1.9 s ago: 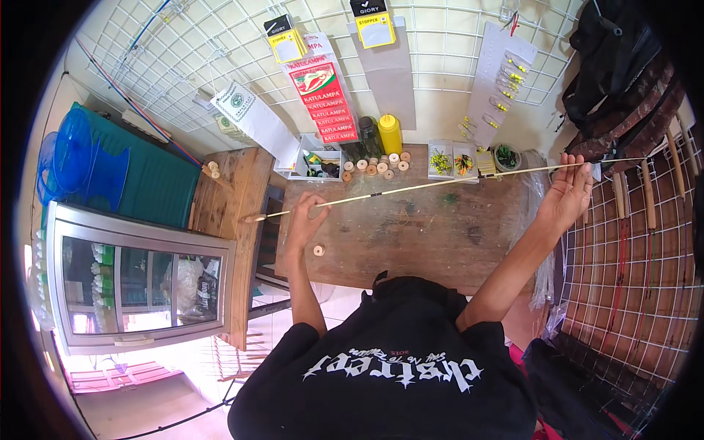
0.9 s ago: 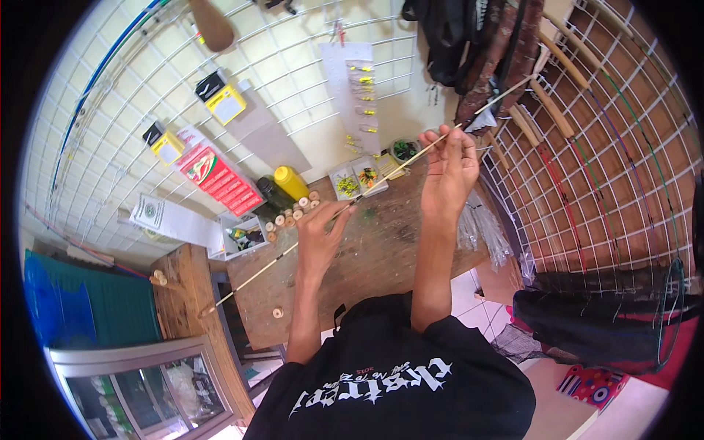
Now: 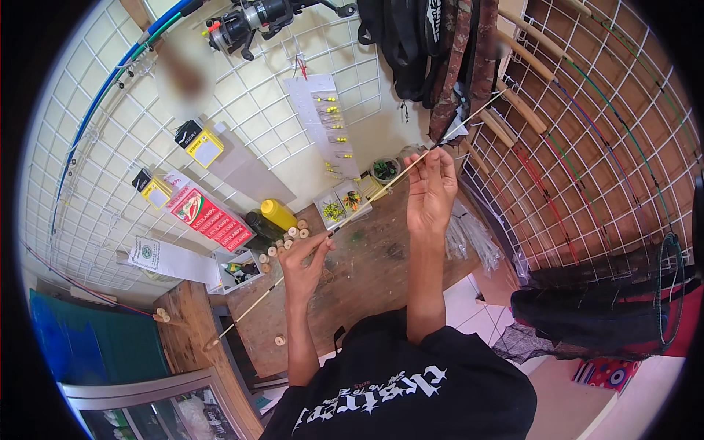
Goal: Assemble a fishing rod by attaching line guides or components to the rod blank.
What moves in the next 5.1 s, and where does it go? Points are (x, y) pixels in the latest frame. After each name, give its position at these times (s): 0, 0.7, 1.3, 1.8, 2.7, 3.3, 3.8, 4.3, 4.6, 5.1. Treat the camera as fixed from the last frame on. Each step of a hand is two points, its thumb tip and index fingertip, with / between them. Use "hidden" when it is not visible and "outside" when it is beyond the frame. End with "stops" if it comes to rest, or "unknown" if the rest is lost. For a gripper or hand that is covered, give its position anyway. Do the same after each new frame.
right hand: (435, 155)/(435, 154) (441, 157)/(439, 150) (443, 155)/(444, 155) (444, 155)/(444, 155) (436, 157)/(436, 155) (427, 160)/(428, 152) (424, 161)/(423, 156) (424, 161)/(421, 158) (426, 159)/(421, 158) (434, 154)/(430, 154)

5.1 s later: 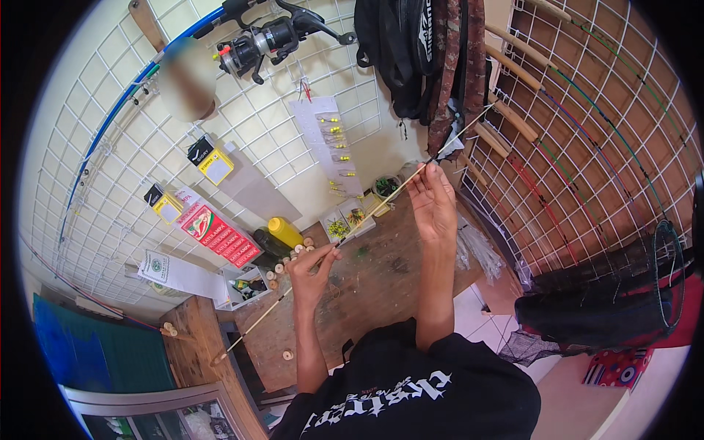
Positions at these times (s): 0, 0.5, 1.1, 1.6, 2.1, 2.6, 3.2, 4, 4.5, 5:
thin pale fishing rod with wooden handle: (348, 236) (349, 238) (342, 232) (338, 238) (321, 259) (308, 268) (304, 269) (322, 265) (331, 263) (330, 253)
left hand: (332, 252)/(332, 244) (335, 253)/(335, 245) (330, 246)/(330, 240) (341, 247)/(333, 230) (327, 262)/(316, 254) (321, 262)/(317, 258) (318, 263)/(313, 261) (302, 287)/(298, 281) (348, 261)/(344, 252) (337, 254)/(333, 256)
right hand: (432, 168)/(428, 168) (434, 168)/(430, 167) (359, 230)/(349, 211) (350, 232)/(347, 231) (357, 228)/(355, 225) (363, 221)/(360, 219) (360, 225)/(357, 223) (336, 253)/(333, 249) (348, 261)/(344, 255) (395, 256)/(394, 254)

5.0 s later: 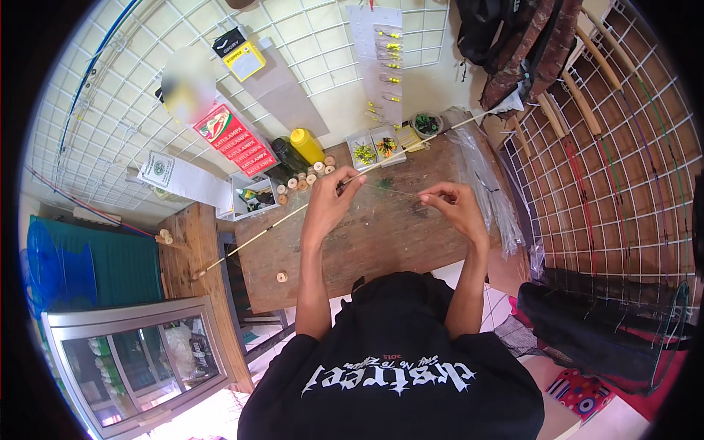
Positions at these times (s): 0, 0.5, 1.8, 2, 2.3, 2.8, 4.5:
thin pale fishing rod with wooden handle: (354, 177) (359, 174) (366, 173) (365, 167) (365, 171) (362, 166) (358, 171)
left hand: (363, 180)/(357, 181) (361, 176)/(357, 178) (432, 138)/(432, 116) (454, 130)/(452, 120) (458, 126)/(454, 124) (449, 119)/(447, 113) (451, 117)/(452, 113)
right hand: (424, 198)/(422, 195) (460, 184)/(460, 188) (440, 137)/(437, 132) (438, 140)/(435, 135) (450, 143)/(445, 132) (430, 139)/(427, 132) (432, 130)/(436, 125)

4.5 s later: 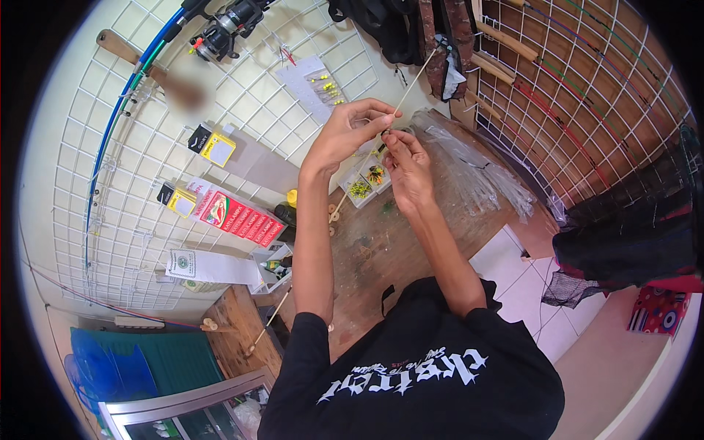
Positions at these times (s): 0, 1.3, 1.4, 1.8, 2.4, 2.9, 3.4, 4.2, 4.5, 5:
thin pale fishing rod with wooden handle: (341, 201) (347, 208) (346, 208) (348, 208) (349, 206) (363, 199) (369, 195) (369, 197) (369, 196) (361, 207)
left hand: (393, 119)/(396, 116) (387, 167)/(385, 165) (387, 167)/(385, 166) (388, 170)/(386, 174) (387, 169)/(383, 172) (392, 174)/(386, 178) (391, 176)/(387, 184) (395, 181)/(387, 184) (392, 184)/(385, 187) (381, 189)/(377, 192)
right hand: (388, 139)/(392, 133) (397, 137)/(398, 133) (398, 137)/(399, 133) (401, 134)/(399, 133) (425, 115)/(420, 115) (454, 82)/(449, 85) (463, 76)/(460, 80) (466, 74)/(466, 68) (466, 74)/(467, 69) (468, 56)/(467, 54)

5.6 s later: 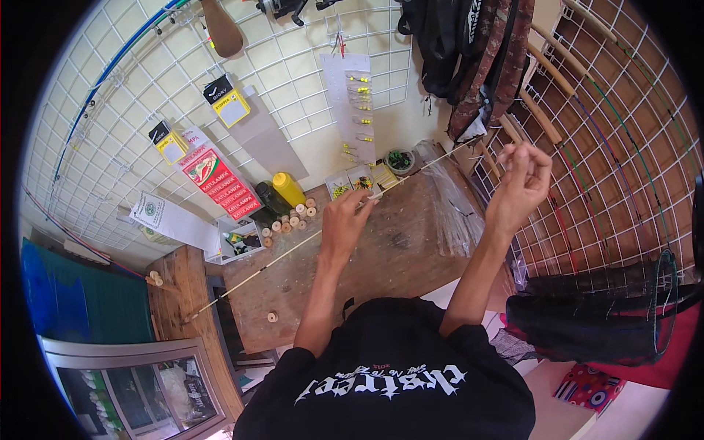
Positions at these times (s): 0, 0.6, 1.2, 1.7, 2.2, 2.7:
thin pale fishing rod with wooden handle: (342, 218) (318, 237) (309, 258) (312, 249) (309, 238) (321, 232)
small wooden spool of fishing line: (272, 317) (272, 317) (272, 317) (272, 317) (262, 333) (259, 369)
left hand: (373, 203)/(369, 197) (378, 206)/(372, 202) (375, 229)/(371, 222) (269, 310)/(256, 318) (264, 325)/(260, 328) (251, 366)/(256, 367)
right hand: (521, 150)/(522, 147) (397, 206)/(398, 201) (389, 214)/(388, 210) (396, 194)/(397, 191) (415, 165)/(415, 163) (421, 159)/(422, 157)

